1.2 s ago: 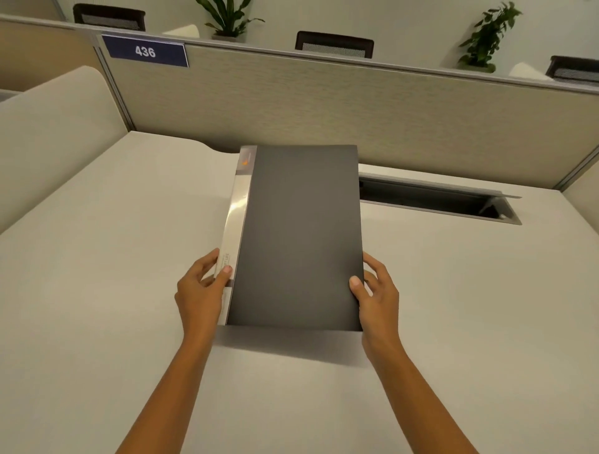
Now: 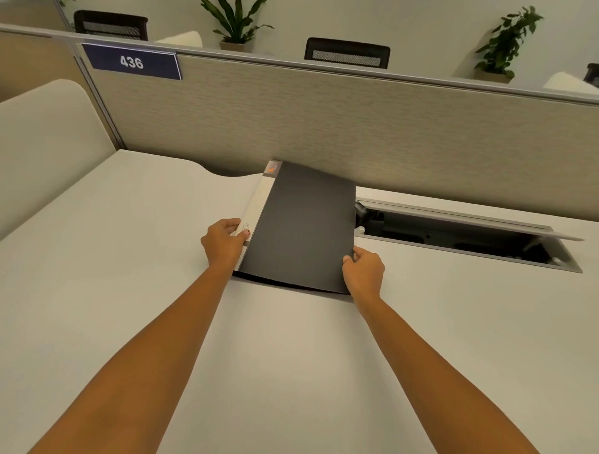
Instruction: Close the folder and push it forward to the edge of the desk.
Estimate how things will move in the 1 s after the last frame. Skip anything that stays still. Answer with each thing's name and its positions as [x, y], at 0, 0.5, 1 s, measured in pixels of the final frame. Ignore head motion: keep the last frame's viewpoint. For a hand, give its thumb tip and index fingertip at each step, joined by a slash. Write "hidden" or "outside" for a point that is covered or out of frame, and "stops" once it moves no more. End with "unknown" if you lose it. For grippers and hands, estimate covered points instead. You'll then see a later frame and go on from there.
left hand: [249, 230]/[238, 221] [261, 262]/[249, 235] [256, 265]/[257, 244]
right hand: [348, 255]/[355, 248] [338, 282]/[356, 258] [335, 286]/[343, 263]

